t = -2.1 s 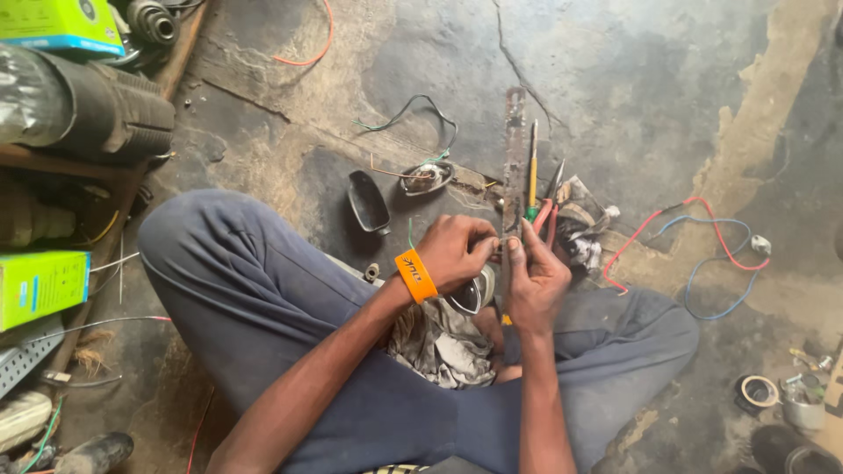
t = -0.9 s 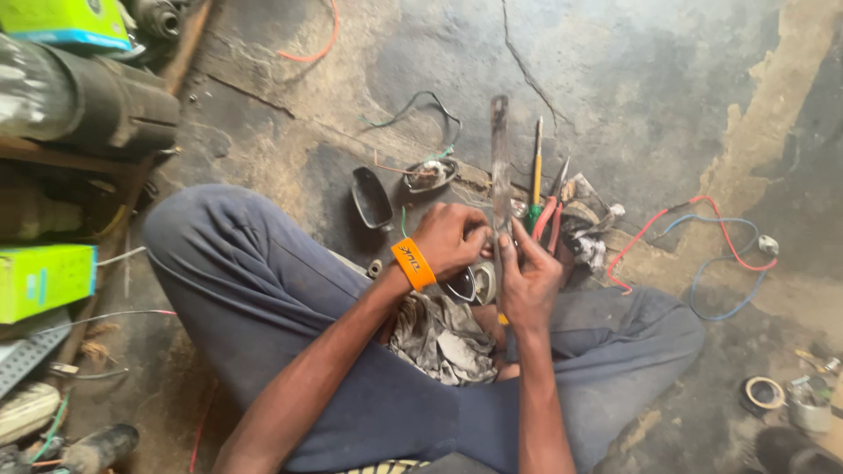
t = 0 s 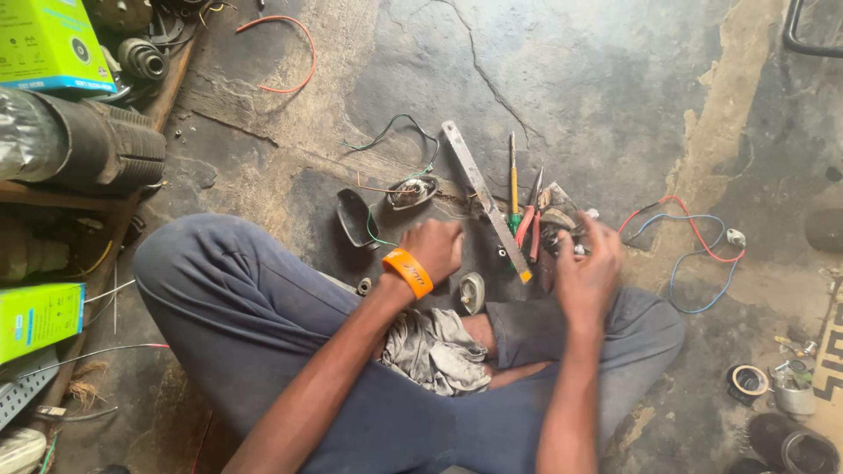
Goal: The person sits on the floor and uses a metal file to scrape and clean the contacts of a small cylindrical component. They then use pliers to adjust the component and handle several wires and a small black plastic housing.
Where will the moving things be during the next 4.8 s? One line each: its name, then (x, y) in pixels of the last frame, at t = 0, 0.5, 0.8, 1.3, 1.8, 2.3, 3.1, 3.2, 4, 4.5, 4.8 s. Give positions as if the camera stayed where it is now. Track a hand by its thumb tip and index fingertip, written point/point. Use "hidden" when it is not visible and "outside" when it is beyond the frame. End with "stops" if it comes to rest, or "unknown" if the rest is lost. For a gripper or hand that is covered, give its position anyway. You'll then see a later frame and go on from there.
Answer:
dirty crumpled rag: (564, 219) (597, 240) (505, 294) (490, 335) hidden hidden hidden hidden (329, 462) stops
bulb socket with red and blue wires: (735, 237) (735, 237) (735, 237) (735, 237) (735, 235) (703, 264) (671, 344) (671, 343) (474, 284) (454, 259) (464, 257)
black lamp housing with thin wire leads: (445, 271) (457, 270) (465, 269) (465, 269) (465, 269) (465, 269) (465, 269) (465, 269) hidden hidden hidden
left hand: (458, 236)/(455, 236) (470, 240)/(465, 215) (499, 249)/(494, 219) (473, 320)/(472, 306) (421, 368)/(423, 360) (368, 342)/(368, 329) (316, 310)/(306, 287) (316, 301)/(303, 278) (477, 304)/(482, 272) (445, 281)/(452, 258) (435, 266)/(456, 251)
right hand: (560, 236)/(578, 216) (593, 250)/(601, 238) (489, 266)/(464, 255) (510, 254)/(541, 224) (736, 235)/(768, 218) (721, 270)/(758, 259) (689, 330)/(727, 336) (690, 329)/(726, 334) (479, 296)/(467, 261) (492, 268)/(474, 279) (491, 259)/(474, 266)

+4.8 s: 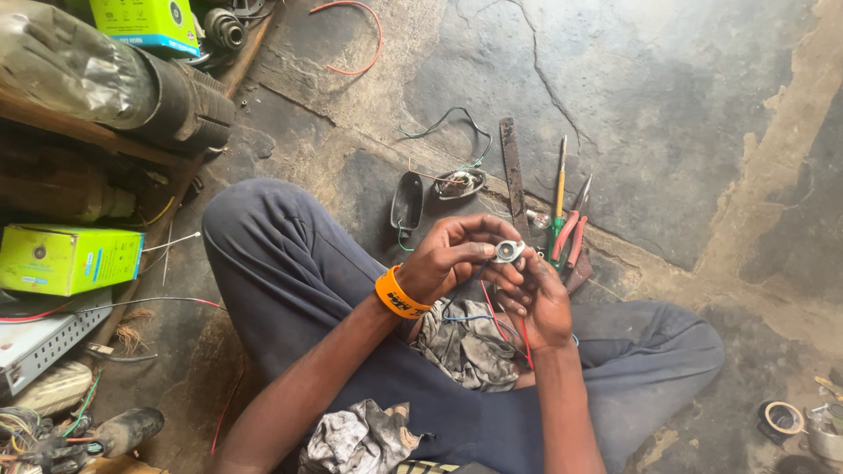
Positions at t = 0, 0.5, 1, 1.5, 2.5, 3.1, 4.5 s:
bulb socket with red and blue wires: (507, 252) (491, 241) (495, 247) (502, 242) (503, 244) (465, 219) (381, 56)
left hand: (490, 250)/(512, 239) (481, 240)/(502, 230) (490, 248)/(505, 234) (491, 247)/(508, 233) (493, 250)/(509, 235) (460, 216)/(473, 203) (365, 74)/(396, 34)
right hand: (537, 255)/(519, 260) (533, 256)/(519, 270) (529, 255)/(514, 248) (532, 247)/(517, 241) (521, 261)/(520, 248) (564, 258)/(548, 240) (616, 239)/(592, 238)

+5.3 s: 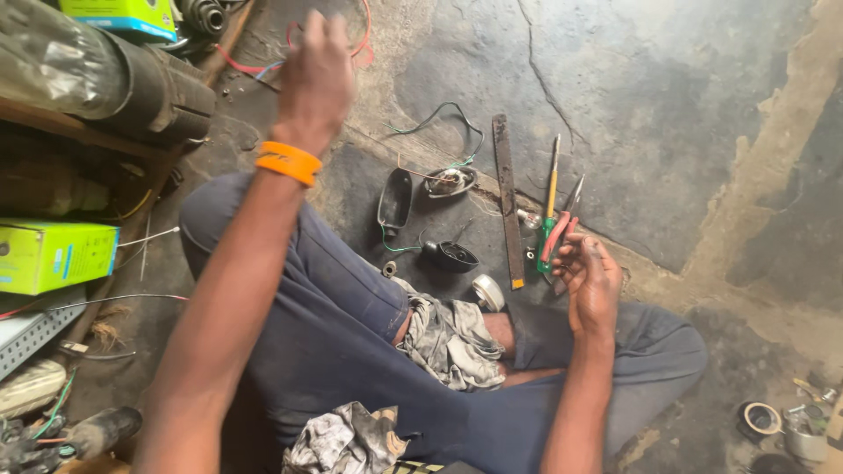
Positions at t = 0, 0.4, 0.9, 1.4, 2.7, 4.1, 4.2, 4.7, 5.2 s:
bulb socket with red and blue wires: (298, 39) (321, 53) (371, 168) stops
black lamp housing with thin wire leads: (450, 255) (450, 255) (450, 255) (462, 269) (456, 266) hidden hidden hidden hidden
left hand: (338, 51)/(334, 38) (348, 104)/(328, 66) (468, 202)/(462, 190) (482, 238)/(477, 236) (479, 232)/(482, 240) (490, 245)/(488, 250) (491, 246)/(490, 250) (492, 243)/(486, 250) (493, 246)/(490, 257)
right hand: (589, 242)/(569, 237) (532, 244)/(520, 239) (564, 247)/(558, 238) (510, 246)/(521, 231) (523, 232)/(527, 222) (502, 233)/(506, 216) stops

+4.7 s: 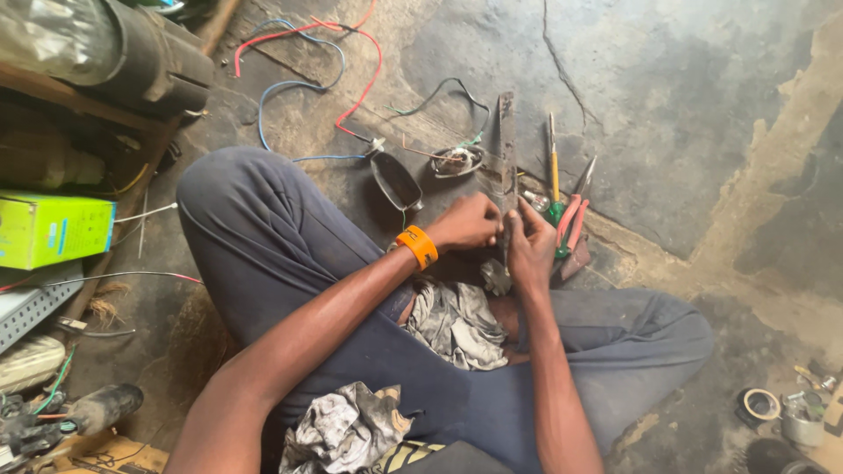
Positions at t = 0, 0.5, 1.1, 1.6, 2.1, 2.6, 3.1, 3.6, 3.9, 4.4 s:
flat metal file: (508, 188) (512, 189) (504, 191) (574, 167) (536, 186) (506, 201) (502, 200) (504, 201) (506, 200) (508, 195)
right hand: (510, 215)/(513, 197) (512, 212)/(512, 195) (508, 218)/(514, 203) (569, 206)/(567, 193) (534, 219)/(540, 200) (510, 231)/(517, 212) (510, 232)/(516, 204) stops

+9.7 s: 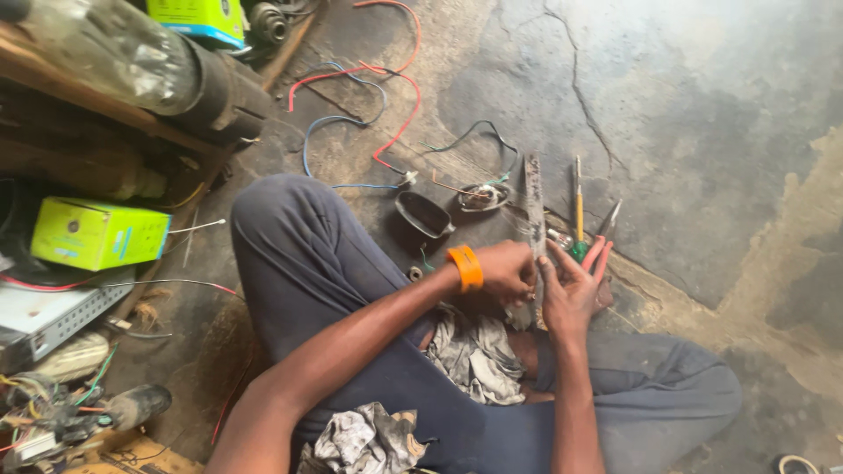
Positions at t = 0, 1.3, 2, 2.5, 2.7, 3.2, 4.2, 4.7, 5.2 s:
flat metal file: (536, 237) (566, 244) (542, 229) (515, 224) (528, 214) stops
left hand: (526, 282)/(521, 281) (521, 252)/(517, 254) (416, 184)/(413, 165) (347, 289)/(243, 258) (351, 290)/(240, 257) (358, 190)/(321, 154) (540, 280)/(544, 271) (544, 280)/(546, 282) (541, 282)/(540, 282)
right hand: (540, 266)/(545, 247) (567, 260)/(572, 242) (540, 259)/(552, 241) (500, 272)/(513, 248) (598, 299)/(609, 284) (702, 332)/(761, 332) (554, 303)/(551, 302) (545, 307)/(541, 307) (549, 307)/(544, 307)

